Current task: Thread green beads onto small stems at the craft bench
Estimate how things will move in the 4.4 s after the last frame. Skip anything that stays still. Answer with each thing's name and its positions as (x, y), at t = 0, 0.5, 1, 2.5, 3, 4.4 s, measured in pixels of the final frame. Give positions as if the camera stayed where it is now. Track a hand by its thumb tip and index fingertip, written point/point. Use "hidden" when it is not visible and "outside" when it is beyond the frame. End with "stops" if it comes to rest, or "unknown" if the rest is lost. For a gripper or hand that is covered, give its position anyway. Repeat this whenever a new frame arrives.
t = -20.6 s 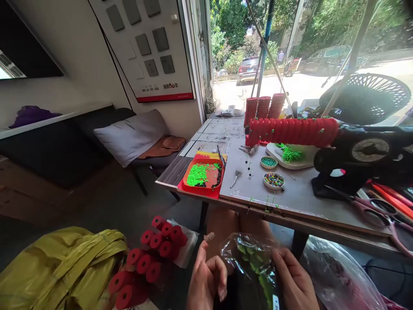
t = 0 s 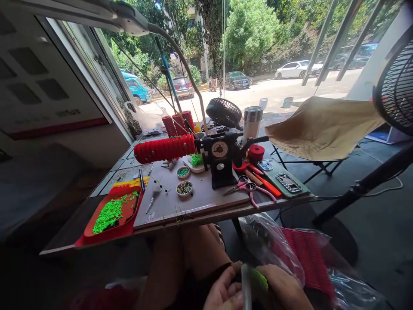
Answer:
clear plastic bag of green leaves: (253, 286) (264, 267) (284, 270) (281, 262) (279, 266) (281, 266)
left hand: (243, 292)/(244, 266) (259, 262)/(257, 246) (275, 260)/(269, 245) (274, 260)/(273, 247) (276, 256)/(264, 245) (276, 256)/(267, 243)
right hand: (259, 285)/(256, 288) (275, 267)/(268, 268) (294, 268)/(289, 277) (287, 259)/(284, 272) (289, 267)/(281, 267) (289, 266)/(287, 277)

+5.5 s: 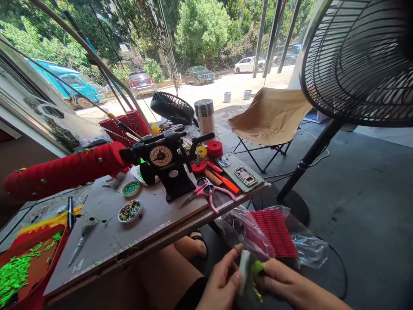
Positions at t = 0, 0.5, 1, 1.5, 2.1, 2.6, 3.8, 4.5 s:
right hand: (253, 274)/(263, 295) (261, 270)/(249, 265) (253, 281)/(263, 296) (260, 273)/(251, 269) (258, 273)/(275, 286) (262, 286)/(274, 295) (255, 281)/(270, 300) (254, 283)/(259, 295)

